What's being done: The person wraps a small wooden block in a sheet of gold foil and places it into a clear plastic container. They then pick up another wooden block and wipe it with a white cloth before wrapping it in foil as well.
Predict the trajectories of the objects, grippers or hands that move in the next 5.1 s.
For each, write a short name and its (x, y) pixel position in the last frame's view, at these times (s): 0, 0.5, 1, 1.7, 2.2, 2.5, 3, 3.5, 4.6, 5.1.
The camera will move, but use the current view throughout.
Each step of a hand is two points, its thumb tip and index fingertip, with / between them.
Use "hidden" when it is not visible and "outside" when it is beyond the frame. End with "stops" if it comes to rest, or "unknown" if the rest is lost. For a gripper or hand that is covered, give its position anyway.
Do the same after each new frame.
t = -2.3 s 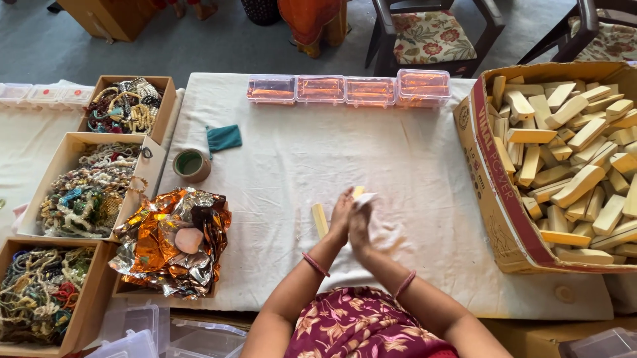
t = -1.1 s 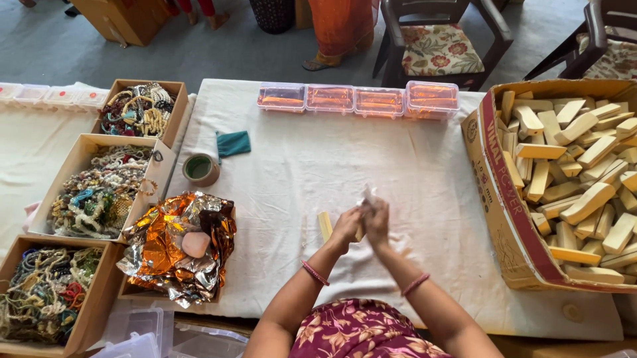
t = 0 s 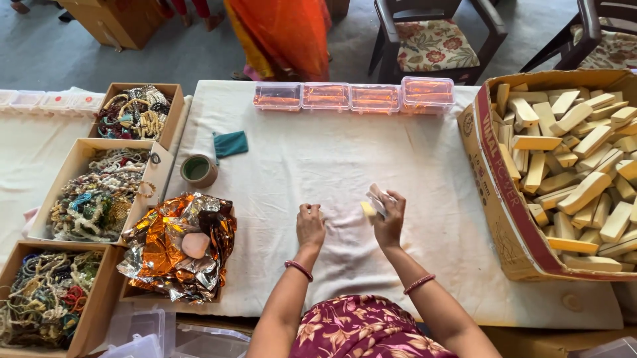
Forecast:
small pale wooden block: (369, 210) (355, 237) (355, 237) (354, 219) (354, 206) (355, 212) (357, 223) (359, 235) hidden hidden
small pale wooden block: hidden hidden (351, 217) (322, 231) stops
white wiping cloth: (377, 200) (359, 194) (367, 198) (366, 205) (361, 205) (367, 193) (363, 196) (371, 202) (354, 200) (353, 204)
left hand: (325, 219)/(317, 205) (347, 201)/(358, 201) (351, 199)/(357, 194) (369, 235)/(362, 213) (343, 200)/(353, 198) (345, 192)/(358, 194) (359, 203)/(366, 203) (365, 213)/(369, 210) (344, 193)/(360, 195) (346, 206)/(358, 208)
right hand: (378, 206)/(380, 194) (349, 204)/(362, 184) (363, 201)/(365, 194) (368, 205)/(367, 195) (356, 218)/(356, 203) (358, 200)/(360, 189) (368, 204)/(360, 203) (383, 190)/(372, 195) (355, 201)/(354, 195) (355, 209)/(349, 213)

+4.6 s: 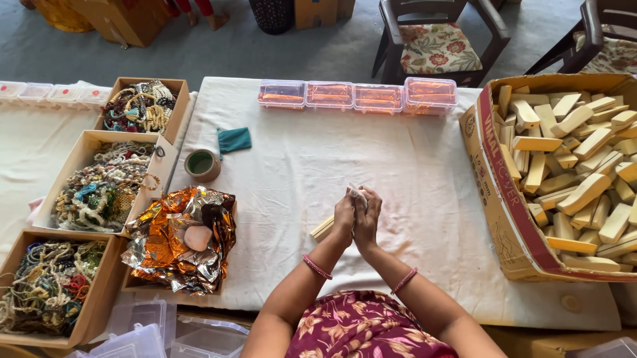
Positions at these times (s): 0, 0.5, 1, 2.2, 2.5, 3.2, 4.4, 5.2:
small pale wooden block: hidden hidden hidden hidden (349, 237) (351, 230) (354, 237) (358, 228)
white wiping cloth: (357, 197) (357, 202) (349, 223) (363, 222) (363, 220) (370, 209) (372, 215) (370, 225)
left hand: (348, 190)/(363, 192) (349, 203)/(361, 206) (329, 210)/(350, 221) (332, 213)/(353, 224) (330, 211)/(351, 223) (336, 201)/(356, 210) (344, 214)/(364, 227) (339, 213)/(357, 229)
right hand: (358, 198)/(358, 192) (358, 207)/(352, 210) (353, 234)/(349, 229) (356, 240)/(355, 237) (358, 239)/(354, 235) (362, 226)/(361, 220) (363, 235)/(360, 230) (355, 245)/(352, 243)

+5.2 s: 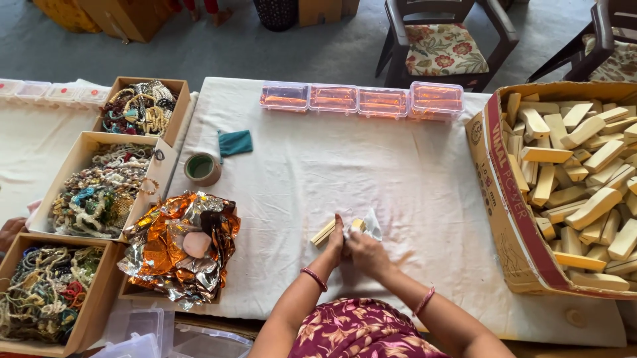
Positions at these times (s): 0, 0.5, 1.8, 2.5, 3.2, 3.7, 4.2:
small pale wooden block: (356, 228) hidden hidden hidden hidden hidden (370, 223)
small pale wooden block: (323, 233) (323, 233) (327, 220) hidden hidden hidden (351, 222)
white wiping cloth: (368, 225) (362, 218) (350, 223) (355, 226) (361, 223) (359, 225) (359, 230)
left hand: (337, 212)/(356, 229) (357, 224)/(362, 233) (330, 231)/(327, 212) (344, 219)/(352, 225) (333, 214)/(350, 225) stops
right hand: (352, 245)/(350, 242) (368, 225)/(364, 219) (342, 246)/(342, 231) (348, 233)/(340, 226) (355, 231)/(354, 230) (351, 228)/(344, 227) (349, 233)/(345, 236)

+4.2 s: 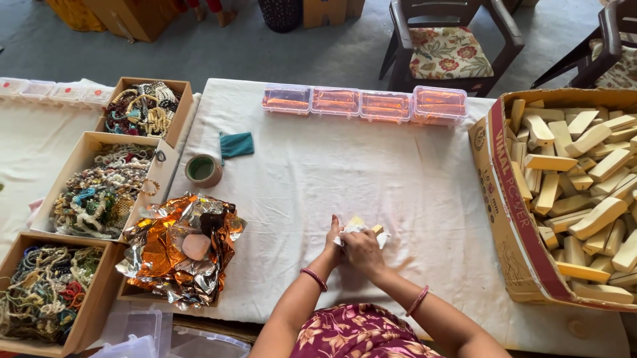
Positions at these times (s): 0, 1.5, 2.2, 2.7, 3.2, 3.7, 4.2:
small pale wooden block: (375, 231) (375, 231) (375, 231) (375, 231) (375, 231) (368, 230) (360, 232)
small pale wooden block: (354, 226) hidden (369, 239) (372, 233) (341, 210) (327, 215) (327, 215)
white wiping cloth: (362, 234) (366, 202) (381, 222) (374, 212) (354, 232) (377, 228) (381, 224)
left hand: (333, 214)/(354, 228) (349, 203)/(369, 208) (366, 224)/(373, 225) (374, 222)/(378, 222) (337, 204)/(329, 193) (362, 236)/(360, 221) (359, 228)/(356, 219)
right hand: (352, 236)/(348, 240) (358, 210)/(357, 198) (388, 200)/(380, 210) (388, 200)/(375, 206) (355, 235)/(359, 222) (383, 236)/(378, 218) (375, 217)/(376, 208)

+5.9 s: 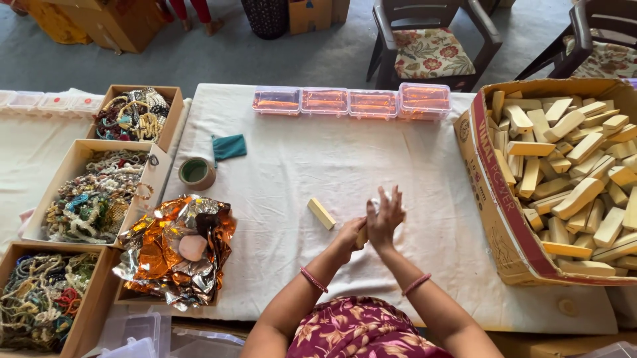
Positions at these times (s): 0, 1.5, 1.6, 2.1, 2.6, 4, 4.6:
small pale wooden block: (361, 235) (368, 206) (365, 209) (362, 225) hidden (386, 193) (386, 193)
small pale wooden block: (320, 213) (320, 213) (320, 213) hidden hidden (335, 219) hidden
white wiping cloth: (376, 207) (368, 212) (367, 218) (367, 215) (361, 202) (360, 213) (355, 225)
left hand: (362, 218)/(371, 225) (361, 206)/(363, 198) (357, 206)/(355, 198) (319, 212)/(313, 198) (352, 204)/(365, 201) (327, 208)/(334, 201) (311, 207)/(340, 216)
right hand: (366, 203)/(374, 189) (375, 202)/(369, 197) (366, 210)/(368, 203) (374, 217)/(365, 213) (360, 200)/(371, 183) (362, 210)/(361, 201) (328, 241)/(327, 215)

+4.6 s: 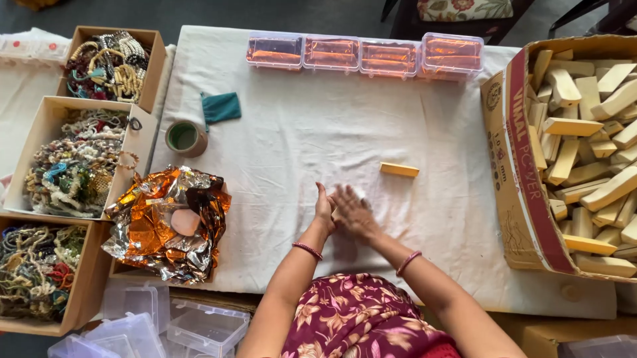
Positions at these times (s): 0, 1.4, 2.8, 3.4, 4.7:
small pale wooden block: hidden (346, 212) hidden (358, 211) (354, 188)
white wiping cloth: (362, 205) (362, 192) (358, 203) (370, 192) (393, 165)
left hand: (316, 183)/(345, 192) (322, 184)/(353, 192) (322, 184)/(349, 194) (359, 188)/(366, 192) (360, 184)/(353, 172)
right hand: (333, 220)/(333, 193) (363, 203)/(358, 194) (346, 210)/(347, 196) (359, 194)/(360, 185) (382, 169)/(379, 163)

